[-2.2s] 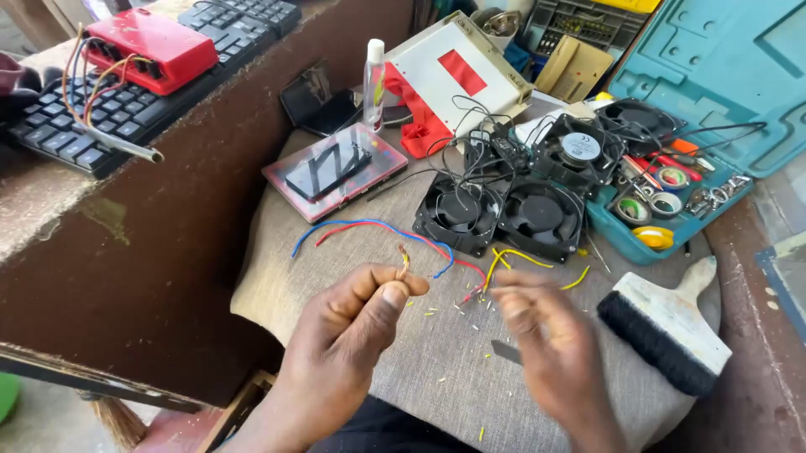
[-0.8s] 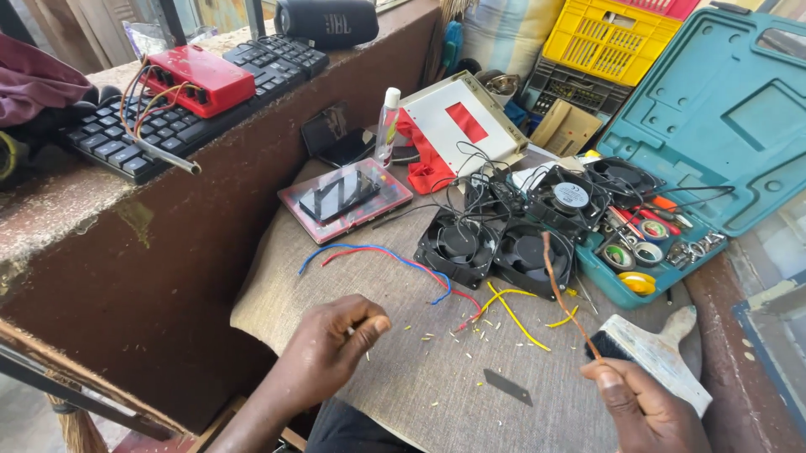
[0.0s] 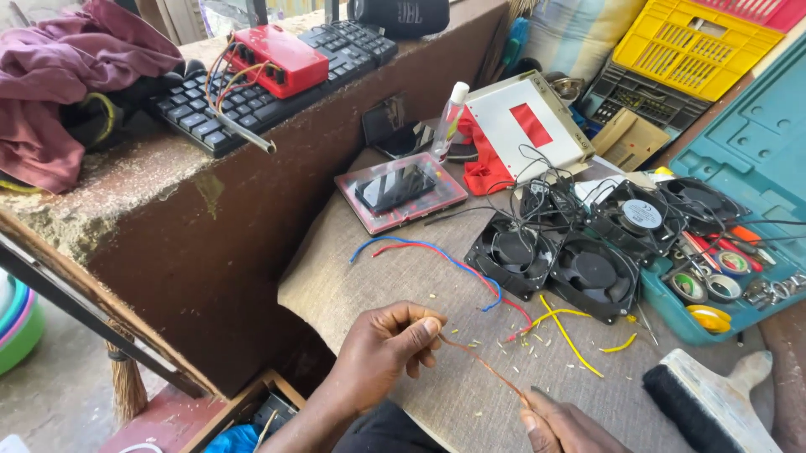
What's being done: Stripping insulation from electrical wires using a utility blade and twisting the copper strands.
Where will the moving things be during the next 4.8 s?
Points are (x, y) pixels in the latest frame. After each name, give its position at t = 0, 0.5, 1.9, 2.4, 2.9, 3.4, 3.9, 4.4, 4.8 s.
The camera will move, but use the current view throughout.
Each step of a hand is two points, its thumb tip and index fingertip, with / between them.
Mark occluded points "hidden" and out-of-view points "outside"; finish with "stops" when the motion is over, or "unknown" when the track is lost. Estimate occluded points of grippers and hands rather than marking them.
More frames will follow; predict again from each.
bare twisted copper wire: (489, 367) (499, 364) (487, 394) (497, 400) (504, 412) (522, 409) (497, 416) (486, 399) (492, 401)
left hand: (436, 322)/(445, 323) (458, 372)/(474, 368) (456, 398)/(452, 394) (474, 386)/(482, 439) (466, 418)/(482, 396) (501, 413)/(503, 442) (471, 405)/(470, 390) (464, 369)/(464, 411) (449, 361)/(451, 383)
right hand: (532, 414)/(529, 381) (496, 413)/(513, 373) (501, 400)/(500, 392) (510, 406)/(512, 396) (515, 427)/(517, 429) (536, 425)/(537, 410) (503, 431)/(496, 427) (493, 415)/(500, 404) (501, 426)/(514, 413)

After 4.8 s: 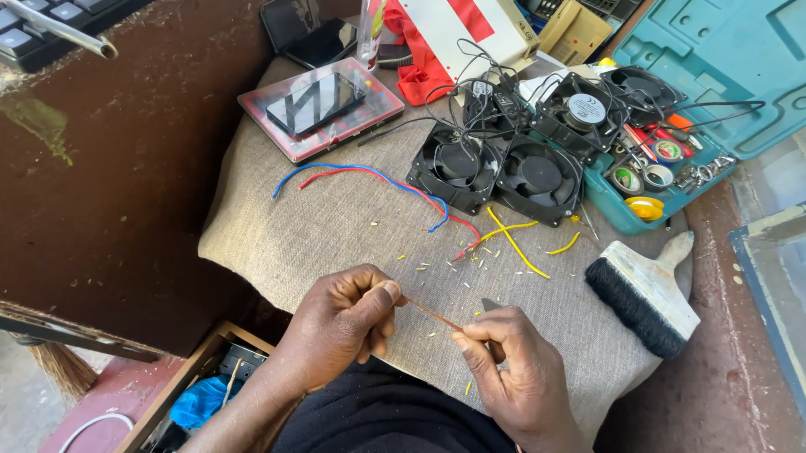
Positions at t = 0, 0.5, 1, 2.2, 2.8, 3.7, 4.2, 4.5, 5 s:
bare twisted copper wire: (446, 321) (454, 328) (433, 343) (330, 303) (298, 254) (329, 275) (346, 278) (401, 313) (428, 333)
left hand: (398, 289)/(403, 310) (399, 313)/(411, 311) (407, 364)/(416, 399) (409, 303)/(413, 304) (402, 309)/(410, 314) (390, 297)/(400, 306) (405, 349)/(423, 328) (397, 332)/(416, 297) (412, 353)/(415, 357)
right hand: (457, 342)/(469, 328) (473, 333)/(468, 342) (447, 343)/(454, 328) (418, 345)/(428, 315) (456, 346)/(453, 344) (450, 377)/(428, 376) (486, 323)/(464, 345) (498, 332)/(482, 314) (538, 286)/(544, 302)

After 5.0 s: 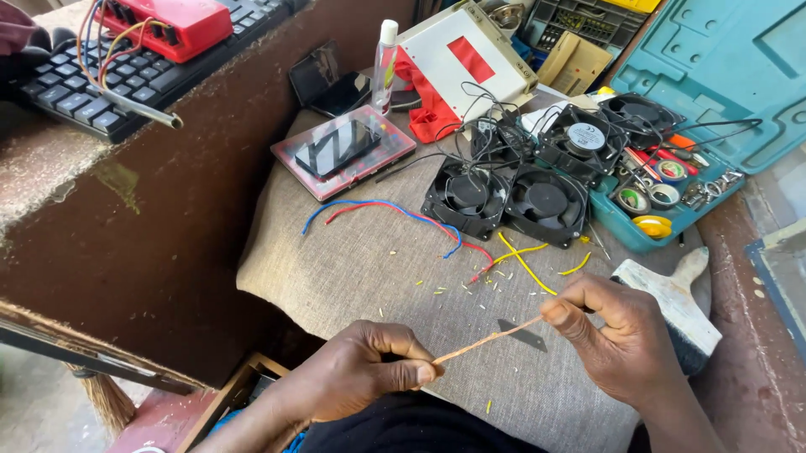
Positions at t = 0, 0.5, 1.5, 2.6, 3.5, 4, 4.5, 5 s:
bare twisted copper wire: (447, 356) (441, 339) (359, 300) (401, 300) (447, 340) (439, 345) (425, 365) (415, 370)
left hand: (433, 375)/(437, 381) (431, 355)/(417, 350) (324, 274)/(362, 263) (299, 263)/(351, 267) (412, 359)/(415, 368) (406, 358)/(393, 353) (392, 382)/(395, 393) (372, 375)/(360, 380)
right hand: (547, 308)/(556, 324) (548, 272)/(560, 330) (436, 341)/(417, 367) (469, 344)/(463, 329) (534, 331)/(522, 314) (540, 340)/(523, 342) (519, 350)/(505, 339) (510, 366)/(498, 373)

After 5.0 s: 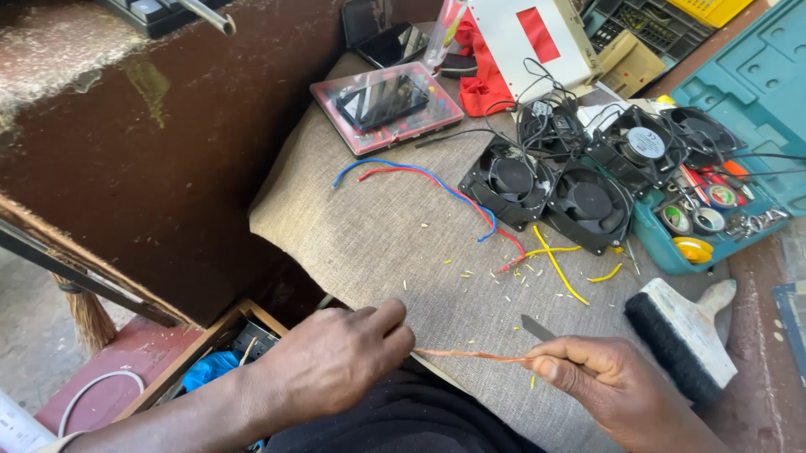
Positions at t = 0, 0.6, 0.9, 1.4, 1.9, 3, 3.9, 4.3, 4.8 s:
bare twisted copper wire: (441, 352) (414, 313) (423, 309) (435, 331) (446, 315) (437, 292) (489, 352) (448, 364) (430, 359)
left hand: (400, 349)/(386, 352) (358, 311)/(352, 298) (320, 305)/(341, 294) (321, 327)/(305, 331) (327, 315)/(319, 311) (430, 341)/(422, 343) (487, 339)/(486, 384) (436, 367)/(439, 393) (419, 359)/(408, 366)
right hand: (539, 367)/(520, 370) (547, 375)/(536, 349) (561, 342)/(558, 330) (599, 339)/(590, 353) (631, 339)/(648, 279) (511, 336)/(455, 338) (552, 375)/(541, 316) (511, 366)/(523, 351) (499, 370)/(501, 369)

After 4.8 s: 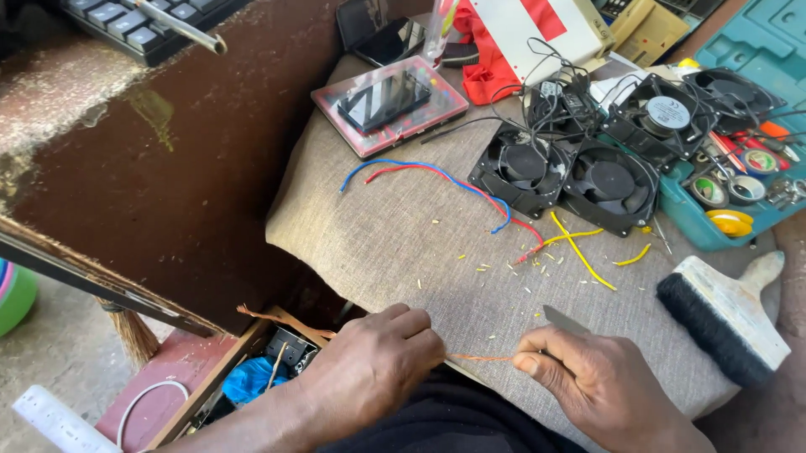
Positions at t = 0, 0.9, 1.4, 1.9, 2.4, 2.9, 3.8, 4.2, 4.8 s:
bare twisted copper wire: (448, 355) (435, 334) (436, 346) (461, 355) (485, 347) (505, 329) (552, 363) (556, 348) (538, 345)
left hand: (436, 356)/(425, 364) (416, 338)/(412, 340) (415, 343)/(405, 349) (447, 364)/(444, 368) (452, 352)/(463, 371) (468, 344)/(461, 340) (480, 365)/(475, 376) (482, 352)/(470, 341) (483, 358)/(479, 363)
right hand: (520, 361)/(523, 359) (566, 363)/(577, 344) (599, 358)/(579, 379) (631, 321)/(564, 329) (517, 357)/(492, 341) (519, 332)/(513, 322) (499, 360)/(490, 346) (525, 341)/(517, 348) (503, 360)/(494, 339)

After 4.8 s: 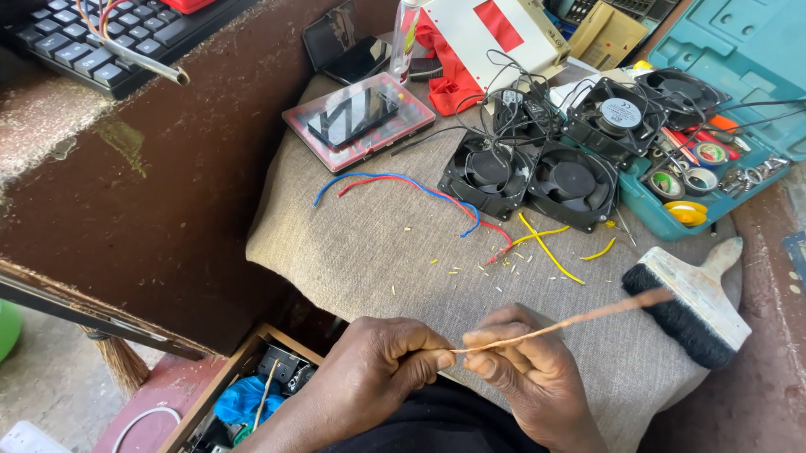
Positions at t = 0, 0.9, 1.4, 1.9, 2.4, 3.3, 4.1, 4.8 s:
bare twisted copper wire: (506, 341) (530, 335) (550, 331) (553, 336) (555, 326) (515, 322) (554, 321) (563, 318)
left hand: (454, 357)/(452, 363) (465, 355)/(461, 347) (470, 344)/(452, 341) (473, 352)/(465, 348) (478, 344)/(464, 339) (476, 348)/(468, 351) (482, 341)/(484, 338) (461, 338)/(472, 356)
right hand: (475, 358)/(466, 339) (488, 353)/(472, 312) (479, 334)/(485, 337) (488, 349)/(475, 325) (494, 331)/(499, 340) (496, 340)/(493, 307) (536, 317)/(537, 337) (587, 313)/(563, 300)

